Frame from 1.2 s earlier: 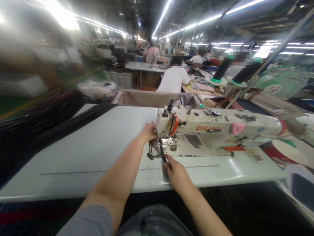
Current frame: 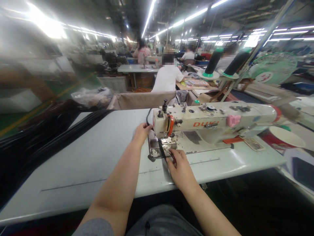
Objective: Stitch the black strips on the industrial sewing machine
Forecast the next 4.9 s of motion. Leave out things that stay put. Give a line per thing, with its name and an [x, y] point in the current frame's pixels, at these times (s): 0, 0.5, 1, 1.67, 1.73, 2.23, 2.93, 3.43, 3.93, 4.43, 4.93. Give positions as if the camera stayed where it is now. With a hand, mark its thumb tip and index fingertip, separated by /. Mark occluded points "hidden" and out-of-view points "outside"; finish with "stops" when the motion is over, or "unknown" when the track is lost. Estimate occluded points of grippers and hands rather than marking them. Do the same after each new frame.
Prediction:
long black strip: [148, 116] [131, 125] [121, 132] [117, 137] [116, 135] [51, 147] hidden hidden hidden hidden hidden
long black strip: [162, 151] [161, 150] [161, 150] [161, 150] [161, 150] [158, 144] [159, 145] [161, 149] [164, 157] [166, 164] [163, 156]
small thread snips: [171, 157] [151, 157] [137, 156] [162, 168] [162, 168] [163, 168] [164, 168] [162, 169] [167, 164] [174, 164] [174, 164]
left hand: [153, 126]/[151, 128] [136, 140]/[134, 141] [128, 160]/[125, 157] [109, 163]/[112, 158] [102, 161]/[106, 158] outside outside [134, 159]/[137, 152] [158, 159]/[162, 151] [164, 161]/[161, 149] [164, 162]/[162, 149]
right hand: [169, 157]/[168, 150] [151, 155]/[149, 163] [137, 152]/[136, 162] [167, 166]/[163, 154] [167, 167]/[163, 155] [164, 164]/[163, 153] [165, 164]/[163, 153] [166, 167]/[163, 154] [166, 164]/[164, 155] [170, 162]/[166, 161] [170, 162]/[166, 162]

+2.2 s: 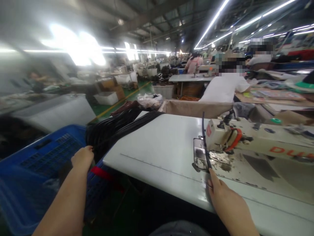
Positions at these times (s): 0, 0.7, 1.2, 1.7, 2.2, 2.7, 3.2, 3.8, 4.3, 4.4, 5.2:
long black strip: [208, 157] [209, 159] [211, 164] [214, 173] [216, 182] [214, 172] [211, 162] [209, 155] [208, 154] [208, 154] [198, 128]
small thread snips: [209, 186] [209, 186] [207, 187] [215, 183] [226, 189] [227, 189] [228, 190] [228, 190] [228, 191] [228, 191] [229, 193]
left hand: [94, 149]/[94, 148] [100, 150]/[99, 147] [178, 161]/[182, 156] [204, 173]/[210, 167] [211, 179]/[209, 164] [212, 180]/[210, 164] [212, 181]/[209, 164] [211, 175]/[210, 161] [208, 170]/[209, 159] [205, 166]/[208, 159] [205, 149]/[206, 147]
right hand: [211, 182]/[210, 170] [212, 183]/[210, 170] [213, 186]/[211, 170] [214, 183]/[212, 173] [221, 183]/[215, 180] [221, 183]/[215, 181] [221, 183]/[215, 182] [223, 184]/[215, 182] [223, 186]/[216, 182] [223, 186]/[216, 183] [224, 187]/[218, 184]

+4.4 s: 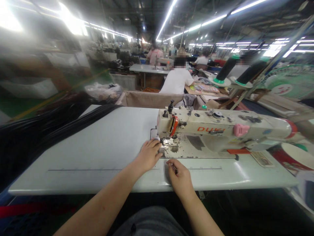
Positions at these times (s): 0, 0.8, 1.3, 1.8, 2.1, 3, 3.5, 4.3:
long black strip: [160, 140] [153, 118] [147, 118] [142, 124] [144, 125] [142, 142] [160, 166] [157, 169]
small thread snips: [174, 168] [175, 169] [174, 169] [173, 168] [173, 168] [196, 187] outside outside
left hand: [160, 151]/[162, 144] [160, 136]/[161, 134] [157, 140]/[158, 140] [156, 146]/[158, 145] [157, 147]/[159, 145] [158, 160]/[161, 151] [163, 166]/[160, 155] [162, 164]/[161, 155]
right hand: [170, 165]/[166, 164] [171, 166]/[167, 165] [172, 166]/[167, 165] [172, 167]/[167, 165] [172, 167]/[168, 165] [188, 177]/[182, 178] outside/[274, 235] outside

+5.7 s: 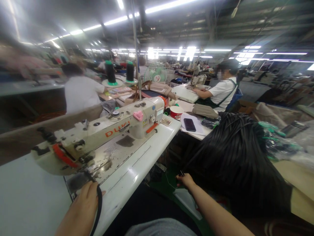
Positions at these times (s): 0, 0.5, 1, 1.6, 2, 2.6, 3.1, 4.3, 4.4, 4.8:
long black strip: [100, 203] [105, 202] [104, 201] [105, 196] [94, 178] [62, 160] [52, 149] hidden hidden hidden
long black strip: [195, 158] [192, 155] [192, 153] [191, 150] [183, 148] [149, 144] [131, 169] [93, 184] stops
small thread snips: [182, 175] [180, 168] [181, 163] [181, 156] [178, 150] [161, 162] [149, 178] [107, 188] stops
right hand: [177, 171]/[180, 172] [176, 165]/[178, 167] [172, 162]/[175, 165] [174, 153]/[173, 158] [170, 147]/[169, 149] [149, 162]/[152, 162] [137, 182]/[138, 180] [101, 192]/[98, 184] stops

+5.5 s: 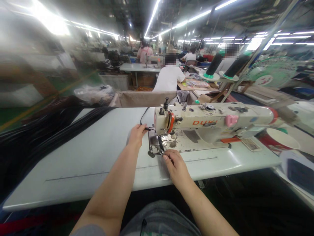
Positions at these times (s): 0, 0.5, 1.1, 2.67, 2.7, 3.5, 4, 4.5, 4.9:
long black strip: [144, 115] [127, 124] [119, 130] hidden hidden hidden hidden hidden hidden
long black strip: [161, 146] [160, 146] [160, 146] [159, 142] [159, 141] [162, 152] [166, 163] [164, 159] [162, 149]
small thread snips: [166, 155] [150, 154] [144, 152] hidden hidden [164, 166] [173, 159] stops
left hand: [146, 123]/[144, 128] [133, 140]/[131, 140] [125, 154]/[124, 153] unknown
right hand: [165, 154]/[163, 157] [147, 148]/[146, 157] [142, 153]/[143, 158] [164, 159]/[163, 150] [164, 159]/[163, 150] [165, 162]/[164, 151] [169, 158]/[166, 157] stops

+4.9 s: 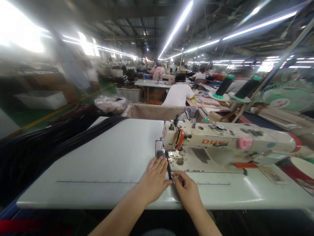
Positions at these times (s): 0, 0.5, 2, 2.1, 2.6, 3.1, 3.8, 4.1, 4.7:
long black strip: [168, 165] [167, 158] hidden [153, 130] [152, 130] [149, 135] [154, 143] [145, 156] [169, 191]
small thread snips: [180, 180] [180, 180] [181, 182] [182, 181] [181, 181] [181, 181] [181, 184] [196, 199] outside
left hand: [171, 180]/[169, 161] [171, 179]/[168, 162] [166, 146]/[170, 144] [165, 147]/[168, 146] [161, 152]/[162, 152] [161, 156]/[162, 156] [167, 167]/[164, 159] [163, 171]/[162, 161] [170, 182]/[167, 169]
right hand: [175, 175]/[172, 176] [175, 176]/[172, 177] [177, 179]/[173, 178] [177, 179]/[173, 178] [177, 179]/[173, 179] [177, 179]/[173, 178] [178, 183]/[173, 179] [188, 192]/[183, 193] outside

